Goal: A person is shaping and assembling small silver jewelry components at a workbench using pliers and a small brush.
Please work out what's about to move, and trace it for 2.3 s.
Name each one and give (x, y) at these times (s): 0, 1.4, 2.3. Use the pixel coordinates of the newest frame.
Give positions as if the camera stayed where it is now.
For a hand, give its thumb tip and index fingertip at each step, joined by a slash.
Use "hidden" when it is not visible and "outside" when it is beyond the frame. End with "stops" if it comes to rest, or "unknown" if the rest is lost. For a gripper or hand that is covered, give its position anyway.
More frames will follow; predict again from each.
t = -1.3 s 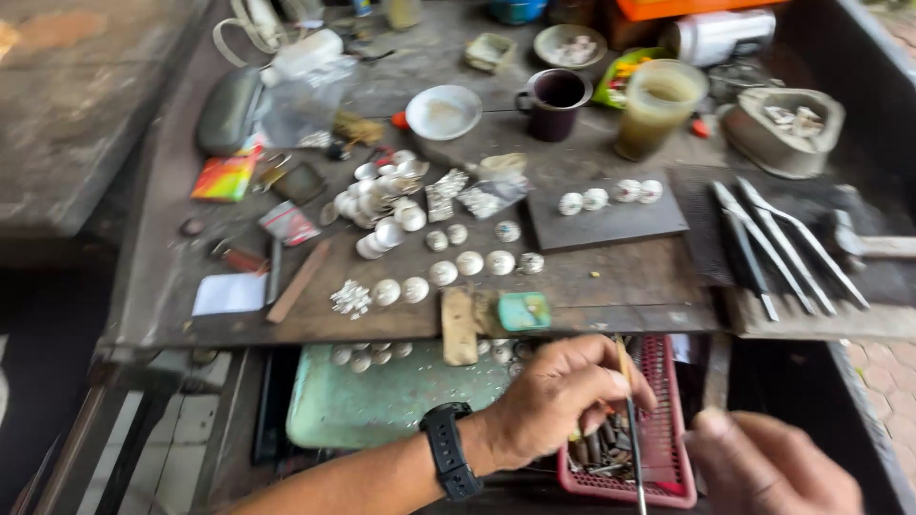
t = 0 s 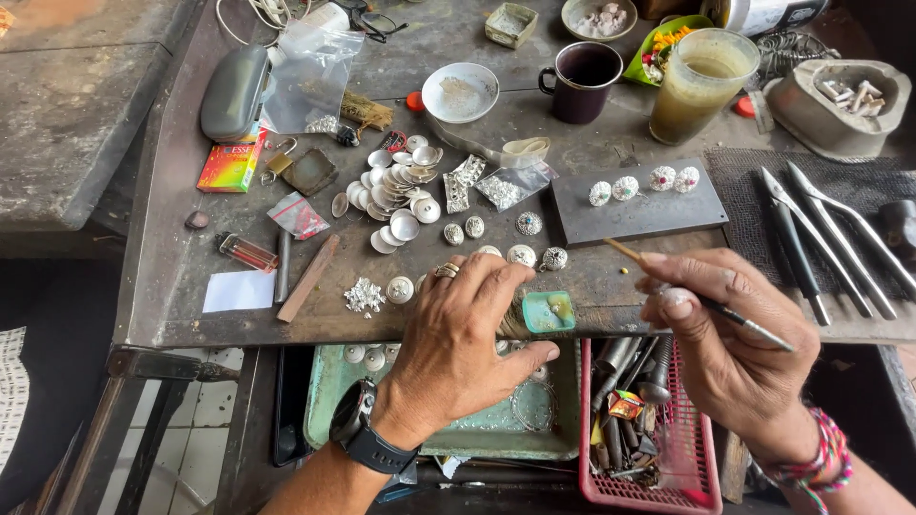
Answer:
small thin brush: (706, 299) (643, 309) (638, 317)
left hand: (554, 352)/(529, 283) (538, 328)/(547, 283) (538, 330)/(550, 283)
right hand: (670, 294)/(651, 267) (604, 314)/(600, 309) (604, 319)/(599, 313)

